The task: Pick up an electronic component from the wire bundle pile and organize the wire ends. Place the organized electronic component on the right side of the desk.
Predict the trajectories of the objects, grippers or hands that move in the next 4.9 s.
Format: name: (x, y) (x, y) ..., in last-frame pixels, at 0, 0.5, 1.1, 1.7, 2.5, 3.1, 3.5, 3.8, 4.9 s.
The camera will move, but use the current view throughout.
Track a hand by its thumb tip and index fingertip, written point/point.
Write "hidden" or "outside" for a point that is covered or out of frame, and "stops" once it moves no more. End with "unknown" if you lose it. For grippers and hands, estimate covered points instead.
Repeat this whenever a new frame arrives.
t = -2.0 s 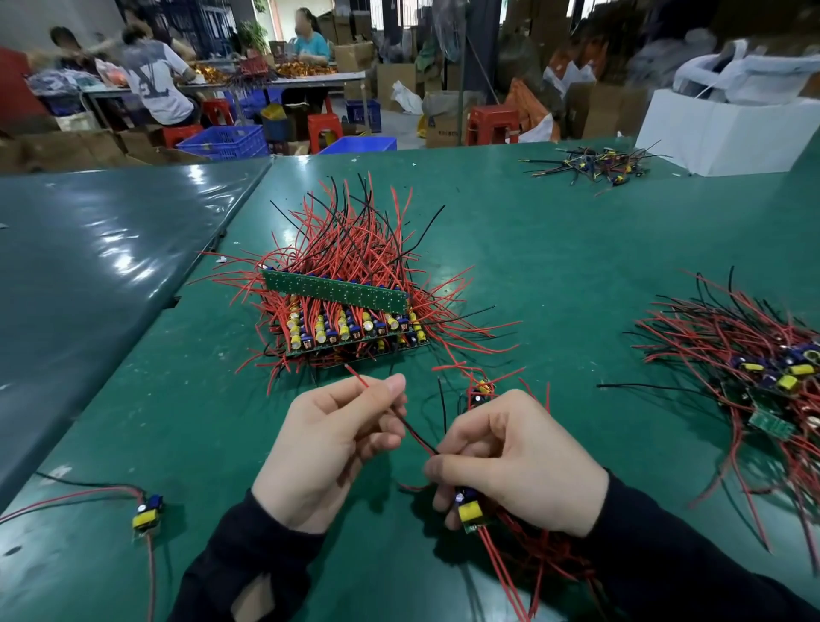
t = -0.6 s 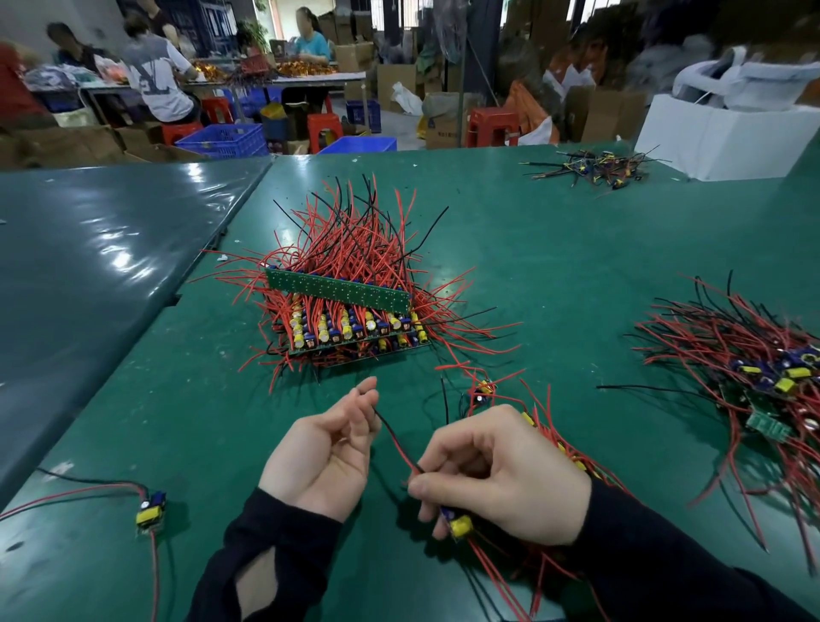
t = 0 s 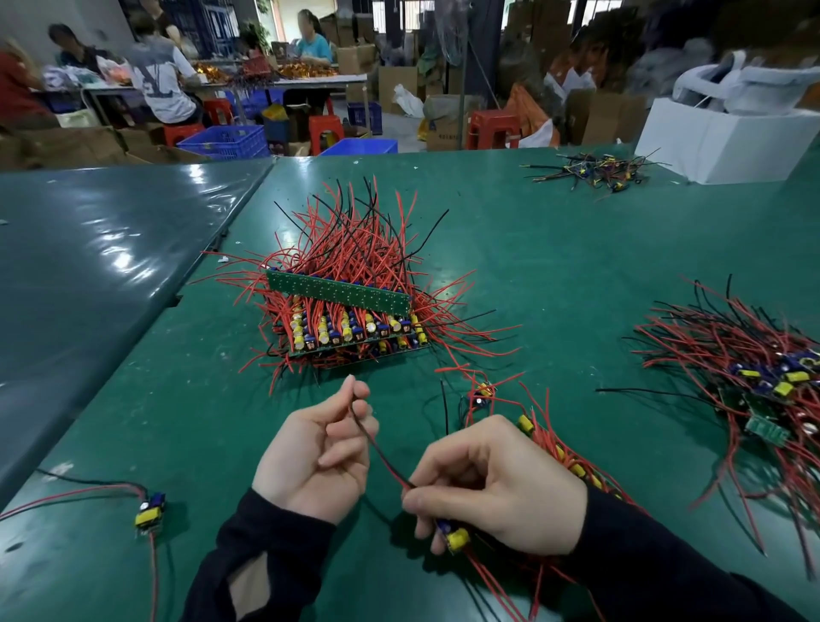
small yellow and blue circuit module with red and black wires: (455, 536) (458, 494) (447, 518) (563, 319) (710, 348) stops
small yellow and blue circuit module with red and black wires: (483, 395) (483, 395) (483, 395) (483, 395) (483, 395) (447, 376) (426, 383) (397, 370) (461, 382)
left hand: (359, 378)/(366, 386) (421, 405)/(436, 416) (371, 376)/(363, 410) (307, 338)/(361, 347) (327, 359)/(335, 379) (405, 400)/(419, 374) (431, 398)/(447, 394) (402, 382)/(421, 385) (436, 419)/(444, 429)
right hand: (402, 492)/(408, 506) (418, 448)/(426, 466) (401, 475)/(414, 494) (556, 363)/(541, 314) (506, 370)/(503, 359) (438, 384)/(437, 370) (415, 352)/(415, 368) (471, 344)/(453, 347) (446, 397)/(448, 387)

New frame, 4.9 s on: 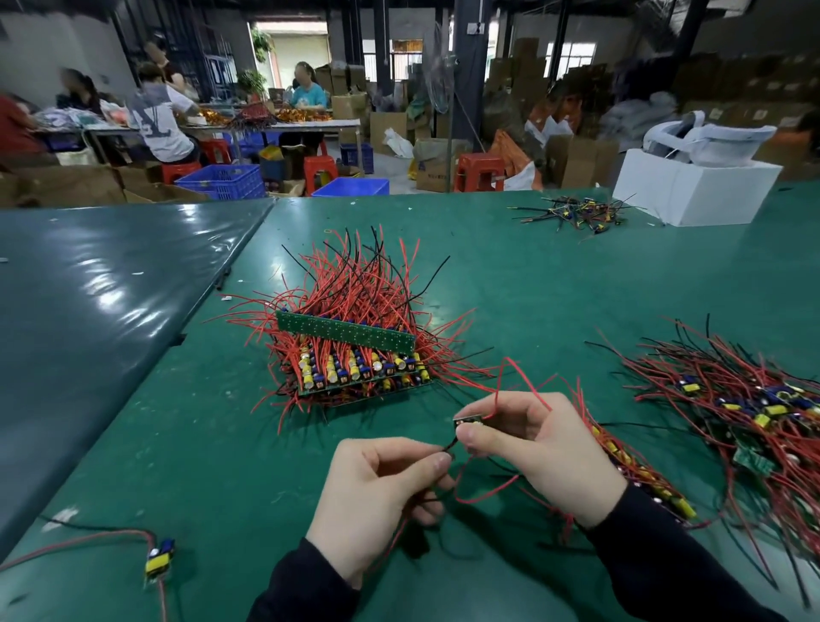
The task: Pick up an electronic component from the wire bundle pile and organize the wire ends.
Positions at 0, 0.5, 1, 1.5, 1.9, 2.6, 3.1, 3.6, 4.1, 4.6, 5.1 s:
small yellow and blue circuit module with red and black wires: (469, 422) (474, 450) (489, 470) (488, 453) (477, 478) (455, 495) (459, 501) (464, 505) (470, 476) (456, 493) (441, 502)
left hand: (446, 459)/(454, 468) (447, 455)/(447, 466) (449, 477)/(453, 487) (438, 437)/(454, 429) (404, 419)/(428, 421) (358, 405)/(380, 427) (341, 408)/(352, 418) (292, 384)/(328, 391) (443, 445)/(452, 441) (359, 407)/(380, 407) (345, 407)/(366, 405)
right hand: (454, 437)/(456, 426) (453, 464)/(463, 453) (454, 480)/(464, 485) (444, 449)/(447, 461) (433, 466)/(448, 484) (416, 492)/(423, 497) (422, 493)/(426, 496) (428, 492)/(438, 506) (439, 461)/(437, 478) (418, 490)/(426, 504) (407, 509)/(411, 507)

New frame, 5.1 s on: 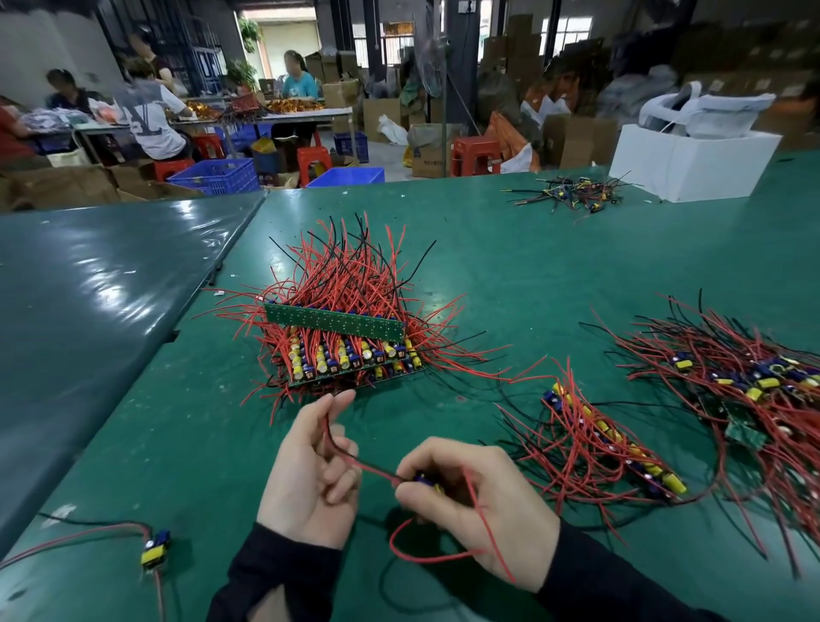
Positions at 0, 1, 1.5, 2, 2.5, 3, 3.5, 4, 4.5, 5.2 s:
small yellow and blue circuit module with red and black wires: (429, 483) (452, 442) (454, 479) (460, 484) (453, 482) (464, 481) (454, 488) (467, 477) (461, 478) (447, 493)
left hand: (333, 394)/(354, 391) (402, 491)/(454, 427) (458, 481)/(456, 468) (450, 451)/(428, 446) (405, 411)/(431, 414) (363, 392)/(390, 413) (299, 367)/(295, 436) (432, 436)/(452, 427) (376, 403)/(398, 400) (347, 402)/(371, 417)
right hand: (395, 492)/(398, 489) (447, 468)/(442, 471) (455, 401)/(453, 491) (417, 453)/(420, 498) (420, 456)/(427, 494) (418, 468)/(433, 509) (404, 484)/(417, 520) (430, 442)/(441, 480) (424, 462)/(436, 498) (406, 481)/(421, 520)

